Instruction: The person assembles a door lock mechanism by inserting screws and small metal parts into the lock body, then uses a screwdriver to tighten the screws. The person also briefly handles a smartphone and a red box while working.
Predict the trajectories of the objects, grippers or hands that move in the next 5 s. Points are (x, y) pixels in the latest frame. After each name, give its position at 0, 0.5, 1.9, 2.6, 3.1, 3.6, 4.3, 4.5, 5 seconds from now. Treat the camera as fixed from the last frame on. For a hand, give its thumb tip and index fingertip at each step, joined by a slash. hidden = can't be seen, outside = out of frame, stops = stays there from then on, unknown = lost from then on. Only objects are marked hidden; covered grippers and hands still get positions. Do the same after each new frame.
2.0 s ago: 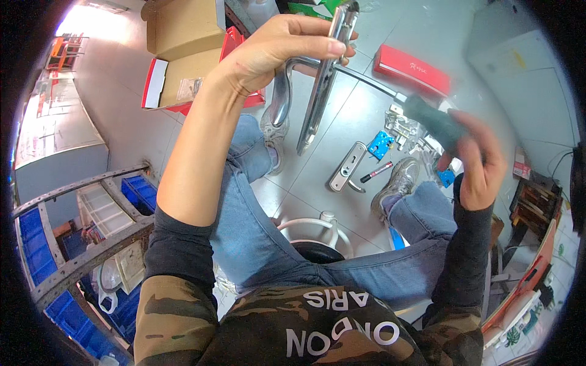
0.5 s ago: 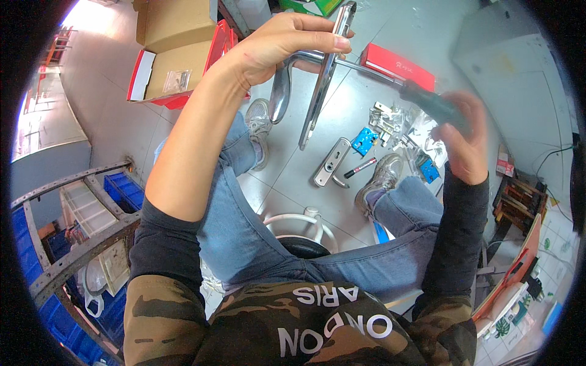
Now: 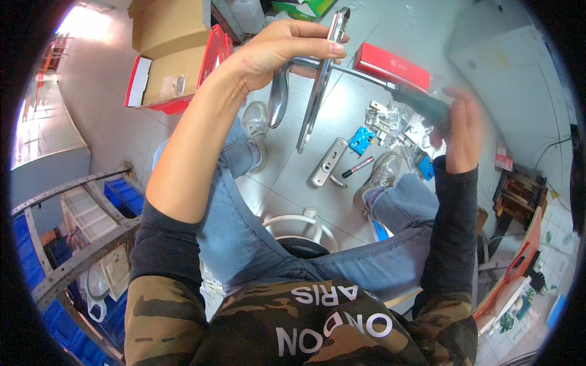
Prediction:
chrome door handle with backplate: (320, 79) (318, 78) (322, 80) (322, 78) (320, 77) (323, 76) (326, 77) (326, 76) (333, 84)
left hand: (338, 48)/(342, 40) (339, 45)/(342, 39) (343, 46)/(346, 47) (345, 46)/(345, 47) (340, 44)/(344, 42) (340, 41)/(345, 39) (341, 45)/(347, 39) (342, 46)/(349, 39) (354, 54)/(351, 49)
right hand: (449, 103)/(445, 86) (447, 107)/(450, 82) (454, 104)/(450, 83) (449, 105)/(452, 80) (445, 110)/(450, 82) (451, 104)/(452, 77) (449, 109)/(454, 84) (452, 108)/(450, 92) (427, 120)/(433, 92)

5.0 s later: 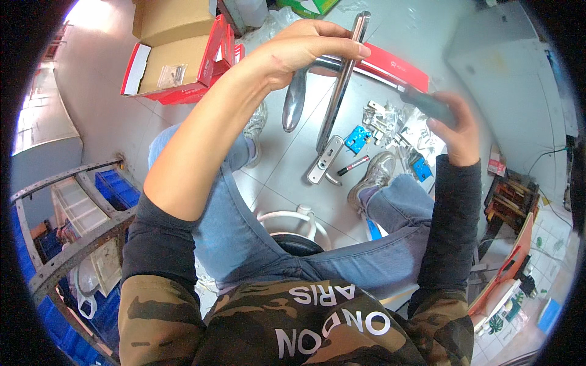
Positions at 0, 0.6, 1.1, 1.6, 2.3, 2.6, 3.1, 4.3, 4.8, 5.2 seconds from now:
chrome door handle with backplate: (342, 81) (330, 78) (350, 61) (356, 58) (340, 67) (333, 64) (315, 46) (330, 60) (332, 51) (326, 53)
green-handled screwdriver: (408, 94) (400, 101) (402, 102) (412, 100) (429, 97) (429, 101) (429, 122) (424, 116) (404, 105) (393, 103)
left hand: (366, 52)/(361, 48) (350, 31)/(348, 27) (353, 30)/(353, 25) (355, 60)/(347, 8) (346, 54)/(346, 19) (329, 50)/(342, 26) (272, 22)/(334, 27) (319, 59)/(343, 27) (326, 65)/(339, 11) (333, 60)/(325, 21)
right hand: (429, 122)/(436, 96) (430, 112)/(415, 105) (434, 111)/(411, 108) (443, 109)/(418, 105) (458, 137)/(461, 106) (456, 160)/(469, 118) (452, 191)/(488, 151) (451, 183)/(469, 148) (446, 130)/(426, 126) (425, 130)/(417, 119)

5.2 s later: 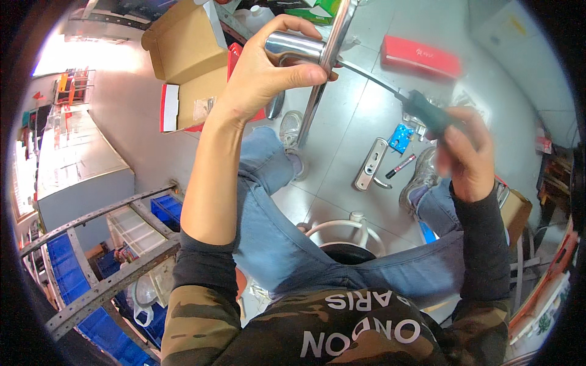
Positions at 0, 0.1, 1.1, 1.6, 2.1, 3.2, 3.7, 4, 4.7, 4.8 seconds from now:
chrome door handle with backplate: (324, 71) (326, 70) (338, 78) (354, 110) (361, 114) (348, 122) (335, 92) (310, 69) (196, 75) (198, 75)
green-handled screwdriver: (413, 103) (418, 101) (422, 101) (435, 96) (463, 105) (474, 125) (439, 102) (467, 80) (453, 72) (449, 74)
left hand: (327, 81)/(317, 36) (332, 83)/(319, 36) (345, 81)/(331, 33) (363, 69)/(343, 32) (368, 62)/(346, 25) (361, 69)/(334, 27) (354, 88)/(336, 45) (313, 47)/(298, 22) (182, 84)/(196, 77) (184, 83)/(197, 77)
right hand: (450, 128)/(442, 116) (452, 127)/(449, 111) (461, 117)/(444, 103) (469, 116)/(461, 93) (482, 95)/(476, 86) (465, 129)/(466, 91) (467, 124)/(460, 102) (497, 100)/(490, 79) (478, 90)/(474, 78) (474, 91)/(470, 79)

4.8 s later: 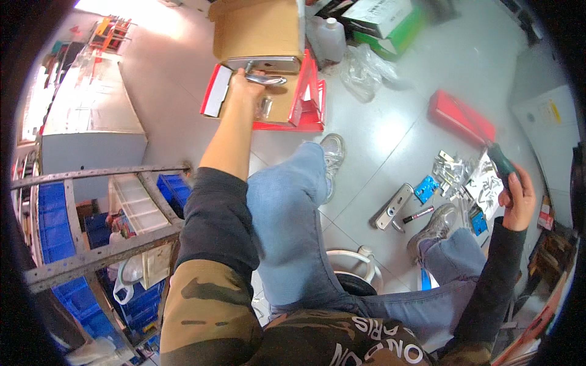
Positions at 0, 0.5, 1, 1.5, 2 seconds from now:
green-handled screwdriver: (495, 153) (495, 151) (513, 181) (528, 215) (515, 158)
chrome door handle with backplate: (394, 207) (394, 207) (394, 207) (394, 193) (474, 199)
left hand: (237, 70)/(251, 68) (243, 75)/(245, 77) (379, 144)/(375, 137) (390, 212)/(384, 196) (447, 164)/(477, 166)
right hand: (511, 174)/(510, 162) (513, 177)/(512, 166) (530, 183)/(523, 174) (536, 202)/(525, 193) (519, 172)/(508, 158)

